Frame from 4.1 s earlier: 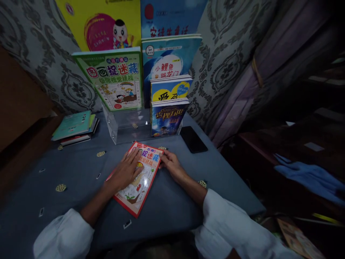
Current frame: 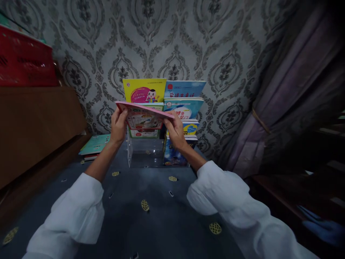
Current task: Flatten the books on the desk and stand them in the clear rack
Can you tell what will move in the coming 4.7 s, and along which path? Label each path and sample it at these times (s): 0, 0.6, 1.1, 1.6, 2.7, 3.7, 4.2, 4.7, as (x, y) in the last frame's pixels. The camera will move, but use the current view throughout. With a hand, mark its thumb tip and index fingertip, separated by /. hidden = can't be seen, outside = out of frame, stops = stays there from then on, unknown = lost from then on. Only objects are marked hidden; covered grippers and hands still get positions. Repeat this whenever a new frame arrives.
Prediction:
left hand: (127, 109)/(130, 106) (128, 106)/(130, 105) (130, 106)/(133, 106) (130, 116)/(128, 112) (128, 94)/(128, 101) unknown
right hand: (164, 117)/(160, 117) (162, 116)/(158, 115) (159, 115)/(157, 108) unknown

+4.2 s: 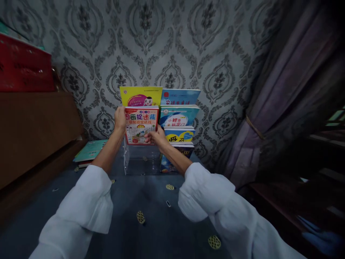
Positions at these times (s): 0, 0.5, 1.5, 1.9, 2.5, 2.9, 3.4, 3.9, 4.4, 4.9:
teal Journey to the West book: (90, 151) (90, 151) (90, 151) (92, 150) (92, 150) (91, 152) (89, 168) (107, 212) (142, 207) (145, 209)
left hand: (123, 104)/(124, 111) (124, 102)/(125, 110) (120, 107)/(125, 113) (112, 149)/(107, 147) (102, 157)/(102, 153) (100, 160)/(99, 158) (100, 177)/(102, 177) (125, 225)/(127, 225) (164, 241)/(166, 226) (138, 193)/(139, 185)
right hand: (147, 133)/(150, 124) (149, 138)/(154, 127) (147, 190)/(146, 189) (145, 193)/(143, 193) (146, 192)/(143, 193) (145, 192)/(143, 193) (145, 194)/(143, 193) (145, 194)/(142, 193) (158, 183)/(154, 180) (146, 196)/(138, 189)

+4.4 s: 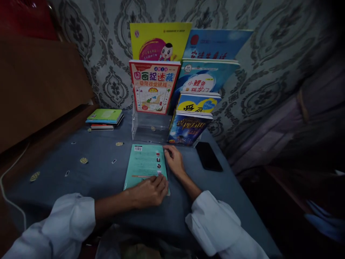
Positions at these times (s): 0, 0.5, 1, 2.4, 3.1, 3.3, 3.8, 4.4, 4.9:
teal Journey to the West book: (147, 167) (150, 168) (150, 168) (150, 168) (151, 168) (151, 169) (151, 169) (153, 163) (152, 161)
left hand: (163, 193)/(167, 183) (144, 156)/(146, 150) (141, 154)/(144, 148) (160, 158)/(163, 150) (159, 160)/(165, 156) (159, 160)/(164, 157) (159, 154)/(164, 151) (167, 201)/(179, 182) (166, 185)/(176, 174)
right hand: (165, 151)/(161, 148) (151, 160)/(145, 153) (159, 153)/(157, 145) (169, 142)/(165, 138) (167, 154)/(161, 149) stops

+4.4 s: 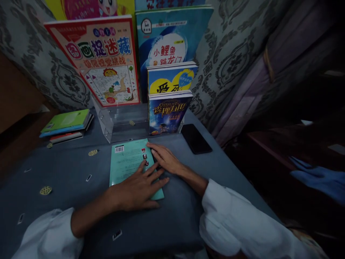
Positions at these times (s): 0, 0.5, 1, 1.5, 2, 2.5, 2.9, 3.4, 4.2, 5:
left hand: (160, 208)/(170, 180) (155, 190)/(165, 171) (147, 148)/(150, 140) (146, 149)/(151, 142) (147, 150)/(151, 144) (147, 159)/(152, 149) (148, 164)/(153, 153) (148, 166)/(153, 154) (148, 164)/(152, 151) (151, 178)/(156, 161)
right hand: (151, 151)/(144, 145) (152, 149)/(144, 145) (152, 147)/(145, 142) (152, 146)/(145, 144) (152, 147)/(145, 147) (153, 156)/(145, 153) (154, 158)/(147, 157) (154, 160)/(147, 159) (154, 161)/(146, 158) (156, 174)/(147, 170)

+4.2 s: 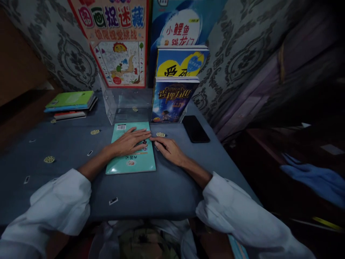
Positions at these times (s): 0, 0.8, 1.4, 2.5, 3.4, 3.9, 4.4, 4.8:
left hand: (148, 146)/(153, 135) (150, 157)/(156, 144) (150, 183)/(158, 162) (147, 192)/(146, 167) (125, 189)/(128, 171) (126, 190)/(127, 173) (125, 188)/(126, 167) (124, 188)/(125, 166)
right hand: (154, 143)/(147, 140) (155, 154)/(146, 150) (159, 177)/(148, 170) (162, 185)/(150, 177) (111, 188)/(102, 179) (106, 175)/(98, 171) (112, 143)/(106, 138) (117, 135)/(112, 130)

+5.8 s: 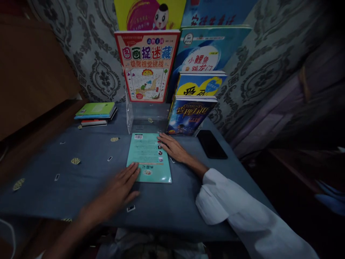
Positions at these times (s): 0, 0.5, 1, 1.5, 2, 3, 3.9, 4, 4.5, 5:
teal Journey to the West book: (148, 156) (148, 157) (148, 157) (150, 168) (154, 196) (154, 207) (157, 149) (157, 149) (153, 161) (153, 162)
left hand: (137, 190)/(142, 168) (141, 144)/(140, 136) (139, 142)/(140, 136) (141, 151)/(142, 143) (141, 171)/(145, 158) (135, 170)/(145, 170) (127, 131)/(143, 130) (129, 130)/(145, 132) (141, 148)/(138, 148) (138, 148)/(139, 141)
right hand: (159, 145)/(156, 138) (160, 144)/(156, 137) (159, 145)/(156, 138) (164, 155)/(159, 147) (174, 192)/(164, 177) (187, 220)/(171, 199) (178, 133)/(168, 137) (177, 132)/(168, 140) (169, 144)/(169, 145) (173, 150)/(168, 145)

